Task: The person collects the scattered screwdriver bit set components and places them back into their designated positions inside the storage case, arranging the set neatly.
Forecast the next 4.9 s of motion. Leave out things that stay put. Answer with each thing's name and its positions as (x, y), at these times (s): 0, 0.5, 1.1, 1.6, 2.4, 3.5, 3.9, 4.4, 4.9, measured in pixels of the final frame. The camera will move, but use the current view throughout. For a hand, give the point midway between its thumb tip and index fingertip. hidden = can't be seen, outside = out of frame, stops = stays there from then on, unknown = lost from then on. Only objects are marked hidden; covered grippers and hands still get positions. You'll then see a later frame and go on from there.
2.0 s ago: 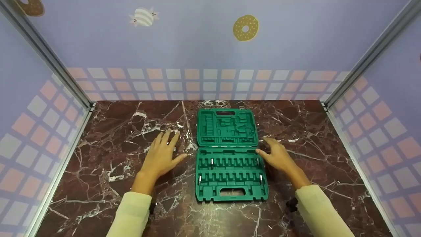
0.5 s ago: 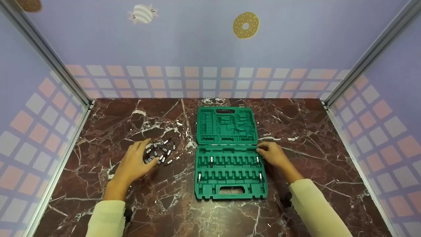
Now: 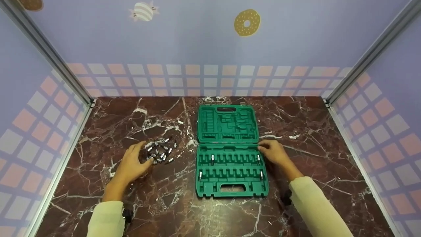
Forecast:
chrome socket bit: hidden (150, 159) (148, 159) (149, 159) (149, 160) (149, 159) (150, 156) (157, 153) (168, 151)
left hand: (146, 147) (146, 155) (146, 156) (146, 157) (148, 159) (147, 157) (148, 154) (156, 152) (168, 149)

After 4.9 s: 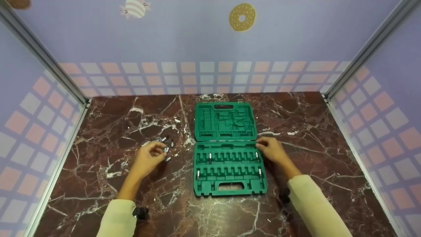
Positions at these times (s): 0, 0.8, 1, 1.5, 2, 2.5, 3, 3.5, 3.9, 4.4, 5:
chrome socket bit: (165, 150) (183, 149) (189, 149) (202, 149) (216, 147) (232, 154) (243, 162) (250, 167) (254, 169) stops
left hand: (164, 149) (183, 147) (188, 147) (201, 147) (215, 145) (232, 151) (243, 158) (250, 164) (254, 166) stops

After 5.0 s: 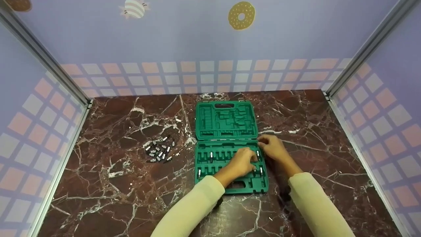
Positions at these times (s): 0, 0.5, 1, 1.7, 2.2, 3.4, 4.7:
left hand: (254, 162) (254, 161) (254, 161) (252, 160) (243, 157) (199, 145) (154, 141)

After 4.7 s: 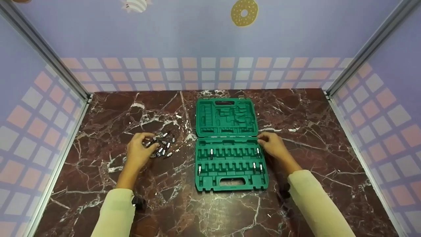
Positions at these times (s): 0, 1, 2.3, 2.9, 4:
chrome socket bit: (147, 140) (147, 140) (146, 141) (153, 137) (184, 139)
left hand: (154, 137) (146, 137) (145, 138) (150, 135) (183, 136)

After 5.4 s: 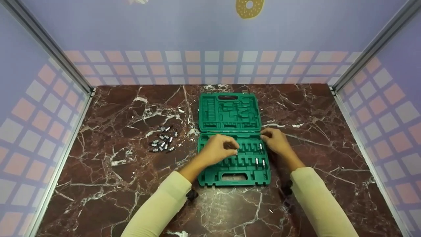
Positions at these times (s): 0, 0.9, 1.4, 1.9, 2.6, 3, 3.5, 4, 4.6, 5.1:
chrome socket bit: (236, 151) (250, 159) stops
left hand: (236, 148) (249, 157) (251, 158) (250, 156) (251, 154) (250, 154) (250, 154) (247, 153) (236, 145) (219, 140)

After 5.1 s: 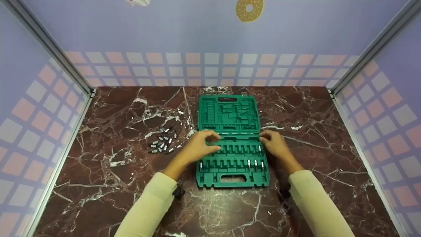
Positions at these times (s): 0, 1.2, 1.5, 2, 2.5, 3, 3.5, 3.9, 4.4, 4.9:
chrome socket bit: (154, 151) (154, 151) (154, 151) (154, 151) (155, 151) (155, 150) (160, 147) (169, 144) (186, 143) (206, 144)
left hand: (219, 141) (159, 139) (151, 143) (154, 150) (154, 149) (155, 149) (158, 145) (168, 143) (185, 141) (206, 143)

